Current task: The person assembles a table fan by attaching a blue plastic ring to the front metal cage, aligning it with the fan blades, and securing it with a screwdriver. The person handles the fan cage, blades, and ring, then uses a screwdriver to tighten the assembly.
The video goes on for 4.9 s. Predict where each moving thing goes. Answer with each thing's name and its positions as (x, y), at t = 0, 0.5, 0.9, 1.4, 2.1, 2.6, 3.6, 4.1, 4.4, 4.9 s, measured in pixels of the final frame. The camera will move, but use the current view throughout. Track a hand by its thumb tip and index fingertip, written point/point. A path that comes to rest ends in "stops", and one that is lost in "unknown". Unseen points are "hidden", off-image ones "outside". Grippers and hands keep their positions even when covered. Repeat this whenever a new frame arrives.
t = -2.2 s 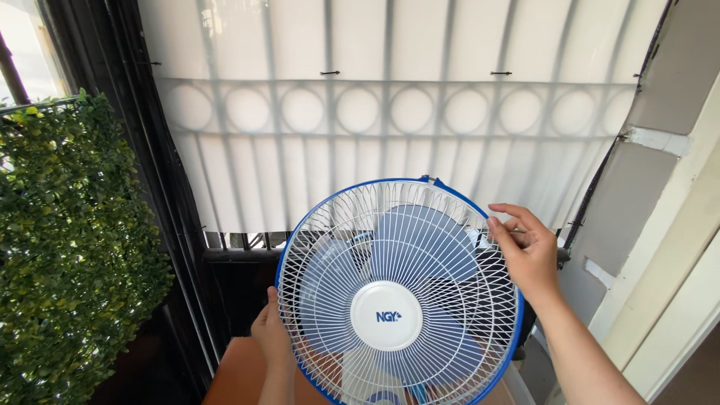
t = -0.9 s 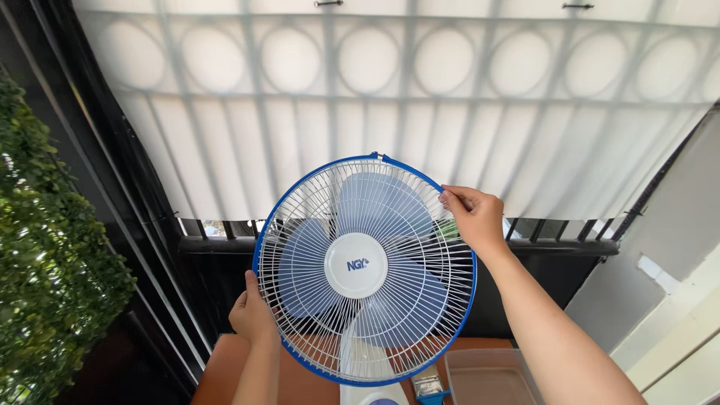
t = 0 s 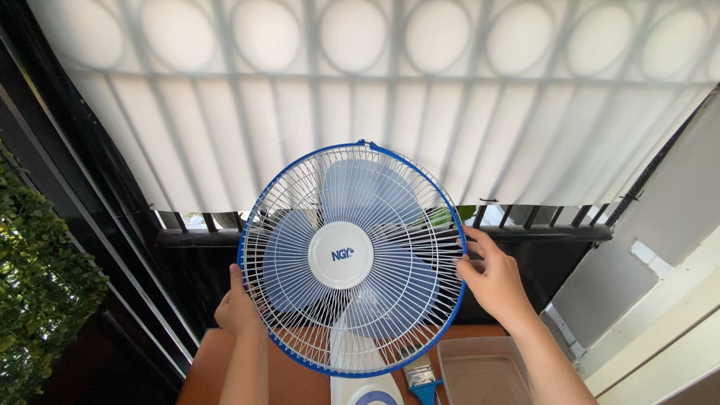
white wire front fan cage with logo: (343, 256) (345, 253) (346, 250) (346, 248) (350, 242) (350, 242) (348, 248) (336, 261) (331, 277) (334, 265)
blue plastic fan ring: (352, 259) (355, 257) (353, 249) (354, 247) (357, 246) (359, 246) (354, 258) (343, 261) (338, 269) (333, 256)
table fan with blue blades: (351, 279) (354, 279) (354, 275) (353, 274) (354, 274) (353, 277) (354, 280) (345, 273) (344, 279) (338, 266)
left hand: (235, 267)/(255, 287) (240, 268)/(261, 282) (240, 266)/(261, 284) (242, 265)/(259, 284) (260, 306)/(252, 284) (266, 316)/(260, 298) (281, 336)/(268, 313) (264, 354)/(248, 337) (273, 371)/(255, 363) (276, 357)/(245, 332)
right hand: (460, 260)/(465, 228) (461, 260)/(460, 233) (448, 300)/(459, 268) (450, 303)/(454, 276) (458, 293)/(456, 285) (457, 296)/(456, 285) (466, 257)/(465, 239) (435, 197)/(434, 193) (421, 185)/(423, 191) (397, 170)/(399, 168)

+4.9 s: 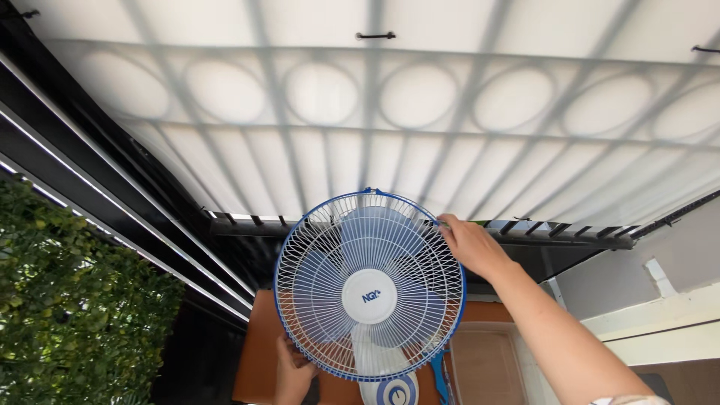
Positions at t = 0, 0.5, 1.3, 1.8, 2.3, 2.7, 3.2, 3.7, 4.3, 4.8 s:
white wire front fan cage with logo: (370, 295) (370, 297) (369, 300) (367, 301) (367, 300) (366, 298) (358, 293) (366, 292) (378, 295) (402, 295)
blue plastic fan ring: (370, 286) (371, 287) (374, 289) (372, 288) (371, 287) (371, 284) (366, 283) (371, 280) (376, 286) (399, 288)
left hand: (318, 356)/(291, 328) (310, 334)/(289, 336) (328, 321)/(297, 339) (324, 319)/(288, 335) (324, 318)/(288, 330) (324, 317)/(284, 323) (314, 317)/(290, 330) (319, 323)/(291, 321) (316, 333)/(289, 325) (323, 305)/(303, 291)
right hand: (438, 227)/(440, 218) (422, 212)/(419, 204) (420, 208)/(423, 209) (427, 218)/(428, 215) (459, 274)/(457, 264) (463, 282)/(460, 277) (456, 285)/(456, 275) (451, 275)/(460, 258) (450, 250)/(453, 252) (491, 286)/(483, 290)

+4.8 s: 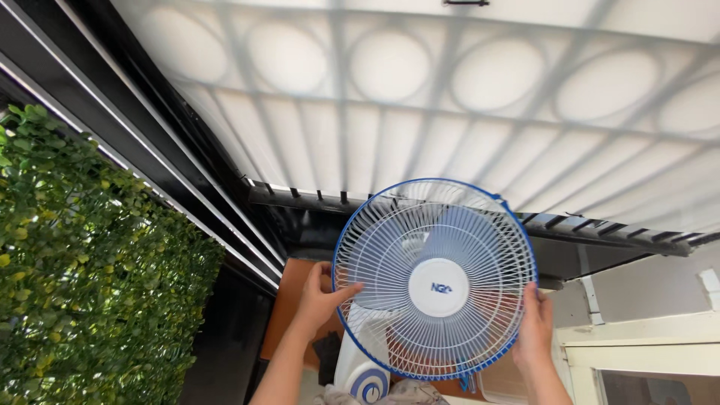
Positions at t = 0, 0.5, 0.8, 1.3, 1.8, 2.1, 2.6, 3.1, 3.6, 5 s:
white wire front fan cage with logo: (438, 286) (422, 291) (419, 275) (417, 286) (412, 282) stops
blue plastic fan ring: (435, 279) (423, 279) (422, 265) (418, 271) stops
table fan with blue blades: (420, 288) (412, 287) (414, 275) (412, 280) stops
left hand: (358, 287)/(338, 270) (315, 279)/(323, 280) (320, 262)/(326, 266) (317, 275)/(316, 270) (315, 271)/(316, 270) (307, 261)/(308, 260) (307, 267)/(313, 264) (311, 265)/(319, 269) (314, 264)/(316, 264) (310, 254)/(313, 260)
right hand: (534, 288)/(524, 291) (527, 281)/(526, 279) (520, 262)/(524, 261) (515, 265)/(532, 250) (507, 260)/(515, 242) (505, 261)/(513, 245) (486, 260)/(506, 251) (488, 254)/(511, 260) (492, 247)/(512, 256) (513, 218)/(516, 214)

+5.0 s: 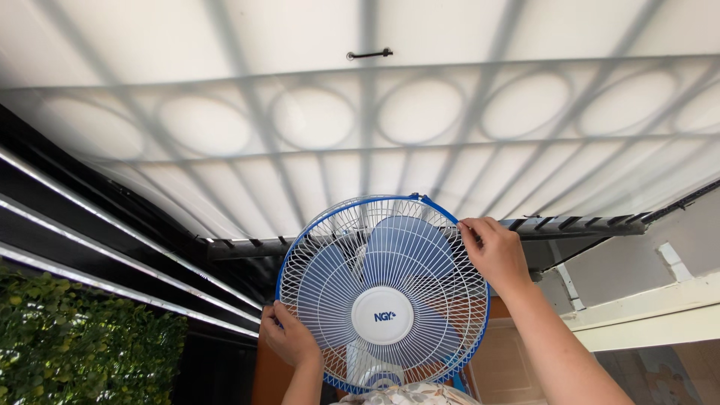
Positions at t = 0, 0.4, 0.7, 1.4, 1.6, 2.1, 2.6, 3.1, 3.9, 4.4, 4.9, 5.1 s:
left hand: (276, 302)/(281, 306) (272, 301)/(287, 306) (272, 296)/(285, 308) (281, 264)/(284, 253) (290, 246)/(295, 236) (303, 228)/(304, 228) (295, 234)/(304, 236) (291, 240)/(296, 234) (283, 257)/(285, 244) (289, 251)/(291, 246) (284, 254)/(284, 253) (282, 258)/(282, 254)
right hand: (465, 226)/(466, 221) (462, 224)/(464, 223) (457, 225)/(458, 228) (453, 221)/(457, 237) (454, 221)/(459, 238) (455, 219)/(465, 240) (455, 223)/(457, 235) (450, 222)/(452, 229) (412, 251)/(437, 220) (401, 270)/(417, 252) (410, 292)/(408, 247) (403, 284)/(414, 245)

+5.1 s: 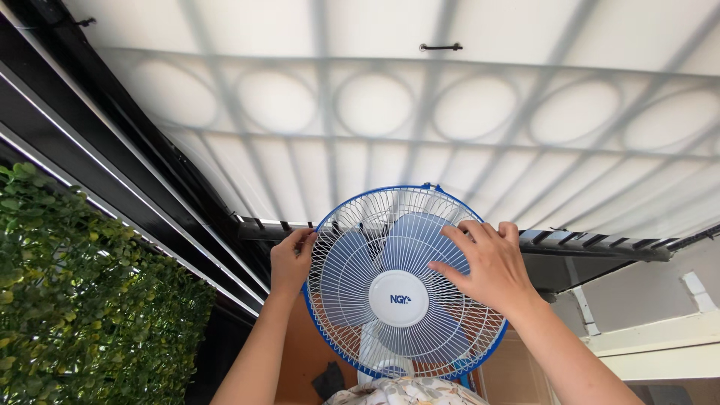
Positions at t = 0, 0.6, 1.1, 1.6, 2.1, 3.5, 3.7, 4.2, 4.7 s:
white wire front fan cage with logo: (401, 295) (397, 298) (401, 298) (401, 298) (428, 289) (519, 358) (508, 360) stops
blue plastic fan ring: (406, 285) (408, 282) (403, 290) (407, 287) (398, 287) (379, 270) (393, 278) (377, 258) (382, 267)
table fan with blue blades: (397, 294) (395, 293) (397, 298) (397, 296) (388, 294) (381, 285) (383, 285) (382, 282) (388, 289)
left hand: (314, 233)/(314, 231) (313, 229)/(312, 231) (316, 228)/(312, 235) (313, 228)/(314, 235) (314, 228)/(311, 231) (321, 244)/(306, 233) (323, 248)/(305, 229) (317, 245)/(306, 231) (325, 248)/(301, 231)
right hand: (431, 268)/(446, 233) (433, 230)/(447, 226) (447, 217)/(463, 214) (457, 220)/(478, 214) (534, 209)/(535, 234) outside outside outside (486, 248)/(476, 235)

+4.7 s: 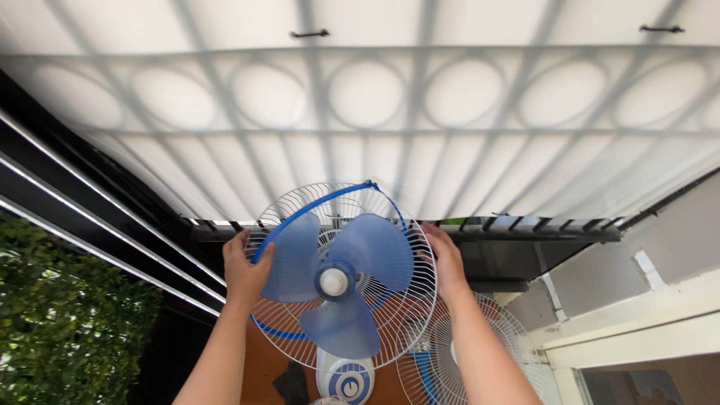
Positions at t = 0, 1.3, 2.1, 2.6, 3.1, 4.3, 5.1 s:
blue plastic fan ring: (328, 261) (333, 269) (337, 268) (340, 274) (345, 272) (348, 277) (342, 281)
left hand: (271, 245)/(247, 230) (245, 236)/(244, 237) (246, 237)/(247, 244) (249, 257)/(250, 256) (262, 309)/(259, 289) (263, 320)/(250, 305) (249, 259)/(249, 259)
right hand: (431, 237)/(424, 226) (395, 210)/(394, 197) (409, 224)/(407, 205) (433, 264)/(438, 255) (435, 261)/(438, 250) (437, 253)/(441, 235) (406, 215)/(405, 206)

